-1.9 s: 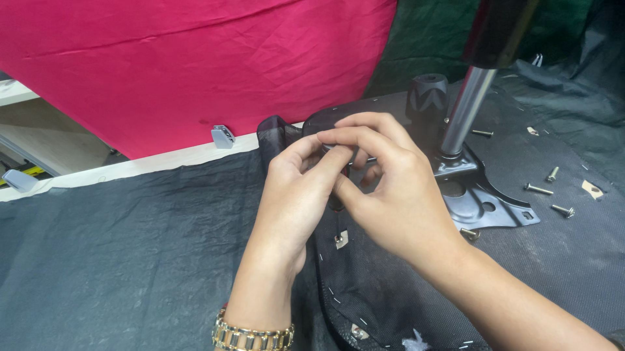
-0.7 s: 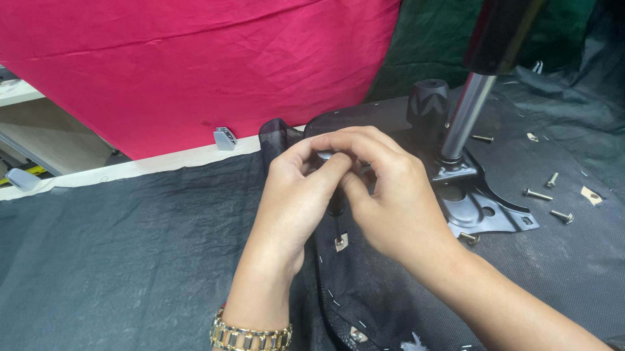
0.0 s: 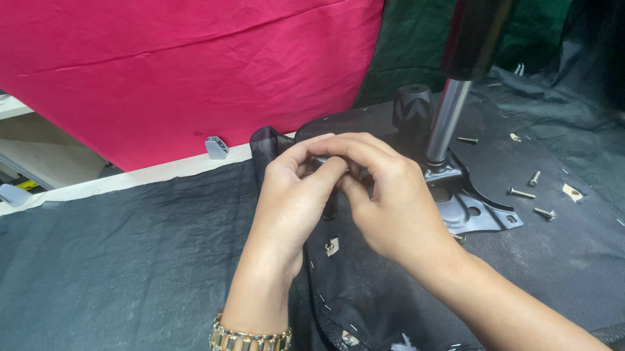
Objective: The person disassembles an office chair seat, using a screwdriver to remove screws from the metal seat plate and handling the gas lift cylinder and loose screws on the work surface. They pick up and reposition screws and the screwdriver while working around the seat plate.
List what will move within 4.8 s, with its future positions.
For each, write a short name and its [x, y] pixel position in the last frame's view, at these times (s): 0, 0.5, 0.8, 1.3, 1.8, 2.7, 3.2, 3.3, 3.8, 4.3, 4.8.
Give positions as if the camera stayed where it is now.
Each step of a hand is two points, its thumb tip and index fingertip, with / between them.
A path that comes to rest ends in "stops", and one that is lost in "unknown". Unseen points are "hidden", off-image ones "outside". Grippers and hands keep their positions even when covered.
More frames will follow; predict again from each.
black and red handled screwdriver: [330, 200] [333, 204] [330, 203] [330, 200] [317, 199] [320, 202] [322, 204] [321, 203] [319, 201] [319, 201] [325, 196]
left hand: [341, 158]/[340, 140] [347, 162]/[340, 141] [345, 164]/[343, 148] [335, 161]/[340, 152] [319, 163]/[320, 167] [322, 162]/[327, 163] [327, 160]/[328, 156] [326, 160]/[335, 162] [325, 166]/[333, 169] [326, 163]/[332, 162] [331, 157]/[327, 138]
right hand: [340, 180]/[316, 146] [338, 186]/[321, 159] [342, 187]/[309, 158] [334, 178]/[323, 157] [310, 192]/[296, 151] [311, 193]/[300, 153] [324, 188]/[301, 156] [317, 191]/[299, 155] [324, 188]/[302, 162] [297, 179]/[297, 159] [312, 196]/[303, 150]

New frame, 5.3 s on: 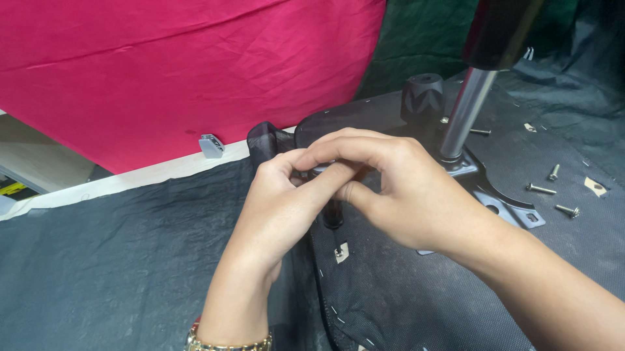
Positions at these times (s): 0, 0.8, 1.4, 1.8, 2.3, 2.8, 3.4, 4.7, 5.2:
left hand: [349, 166]/[350, 161] [332, 156]/[338, 144] [336, 164]/[335, 144] [342, 195]/[332, 160] [348, 198]/[314, 185] [343, 193]/[327, 169] [341, 195]/[324, 178] [336, 196]/[318, 177] [340, 190]/[330, 161]
right hand: [333, 190]/[298, 161] [333, 193]/[325, 149] [353, 171]/[323, 140] [324, 185]/[319, 153] [311, 197]/[309, 169] [322, 172]/[306, 155] [315, 180]/[303, 161] [301, 192]/[303, 162] [314, 178]/[304, 156]

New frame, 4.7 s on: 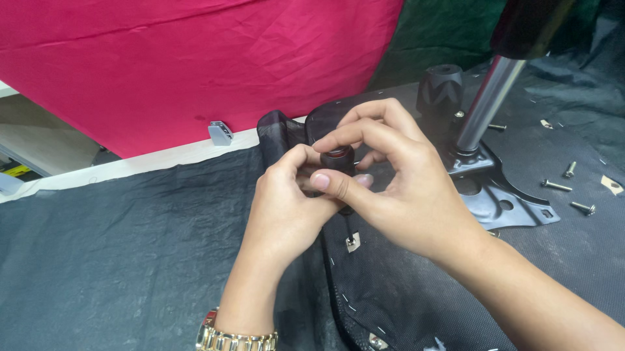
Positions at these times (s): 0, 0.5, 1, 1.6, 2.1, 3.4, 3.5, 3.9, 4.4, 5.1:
left hand: [351, 187]/[332, 167] [355, 182]/[346, 152] [362, 184]/[345, 157] [359, 189]/[345, 164] [354, 187]/[341, 164] [363, 185]/[342, 166] [358, 184]/[338, 163] [349, 185]/[333, 159] [353, 187]/[330, 165] [358, 184]/[343, 156]
right hand: [318, 182]/[321, 151] [332, 167]/[322, 145] [346, 160]/[329, 140] [335, 171]/[321, 141] [332, 172]/[317, 151] [344, 167]/[327, 153] [344, 162]/[326, 145] [323, 170]/[315, 148] [323, 172]/[326, 148] [327, 171]/[326, 149]

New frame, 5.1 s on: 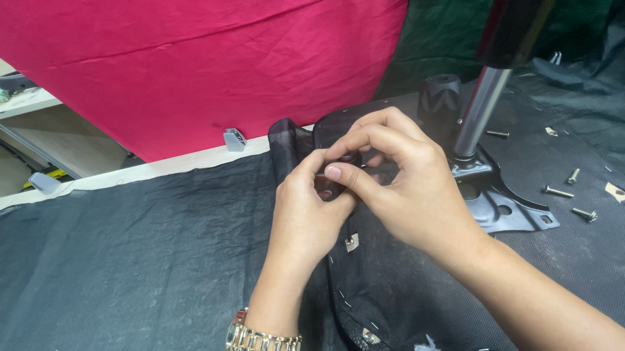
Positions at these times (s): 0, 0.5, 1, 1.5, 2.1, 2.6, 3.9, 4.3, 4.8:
black and red handled screwdriver: [347, 191] [347, 191] [346, 187] [347, 187] [345, 188] [346, 186] [336, 195] stops
left hand: [361, 186]/[347, 159] [358, 190]/[339, 167] [362, 179]/[345, 151] [365, 185]/[345, 156] [360, 182]/[341, 153] [361, 183]/[349, 156] [349, 191]/[337, 164] [346, 189]/[321, 171] [350, 188]/[339, 168]
right hand: [331, 172]/[330, 152] [333, 171]/[331, 147] [345, 159]/[329, 138] [344, 159]/[331, 140] [338, 158]/[324, 141] [341, 162]/[327, 138] [312, 169]/[310, 150] stops

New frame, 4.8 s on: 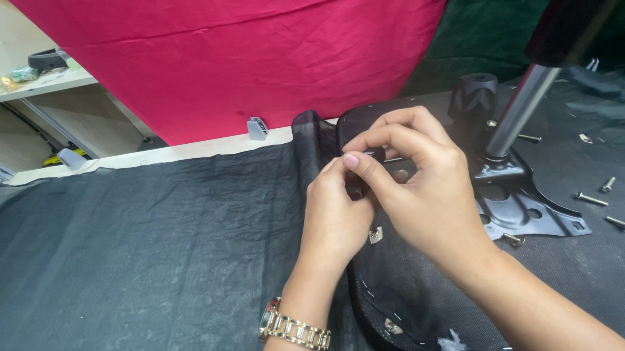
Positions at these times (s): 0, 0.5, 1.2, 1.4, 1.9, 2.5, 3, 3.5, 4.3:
left hand: [385, 180]/[374, 159] [391, 179]/[372, 154] [385, 178]/[371, 159] [386, 180]/[365, 161] [386, 175]/[370, 149] [383, 176]/[373, 155] [381, 180]/[367, 156] [381, 180]/[369, 159] [372, 174]/[366, 153]
right hand: [351, 158]/[352, 139] [358, 150]/[356, 134] [366, 148]/[353, 130] [352, 158]/[353, 136] [350, 148]/[349, 132] [355, 152]/[351, 136] [350, 158]/[343, 141] [355, 155]/[349, 136] [346, 153]/[346, 134]

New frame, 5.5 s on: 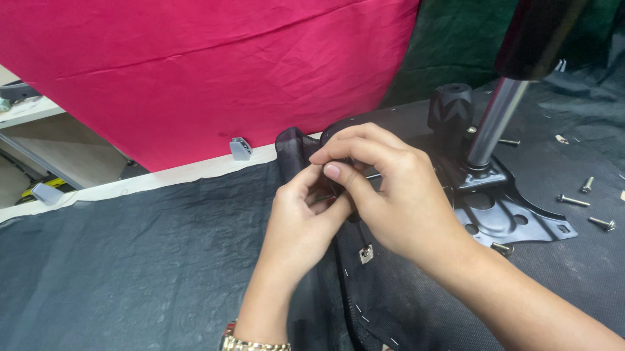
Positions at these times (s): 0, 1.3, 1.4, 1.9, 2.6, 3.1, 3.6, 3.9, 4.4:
black and red handled screwdriver: [352, 204] [355, 202] [353, 198] [348, 201] [357, 197] [353, 199] [364, 196] [364, 196] [362, 201]
left hand: [356, 189]/[352, 165] [367, 197]/[363, 176] [365, 195]/[358, 176] [357, 189]/[359, 173] [364, 190]/[364, 172] [365, 195]/[364, 172] [366, 194]/[361, 167] [359, 200]/[359, 162] [370, 210]/[370, 199]
right hand: [328, 170]/[319, 155] [324, 166]/[326, 151] [328, 165]/[324, 148] [323, 177]/[316, 161] [332, 162]/[328, 146] [329, 173]/[327, 153] [342, 165]/[336, 150] [329, 183]/[332, 163] [329, 191]/[328, 174]

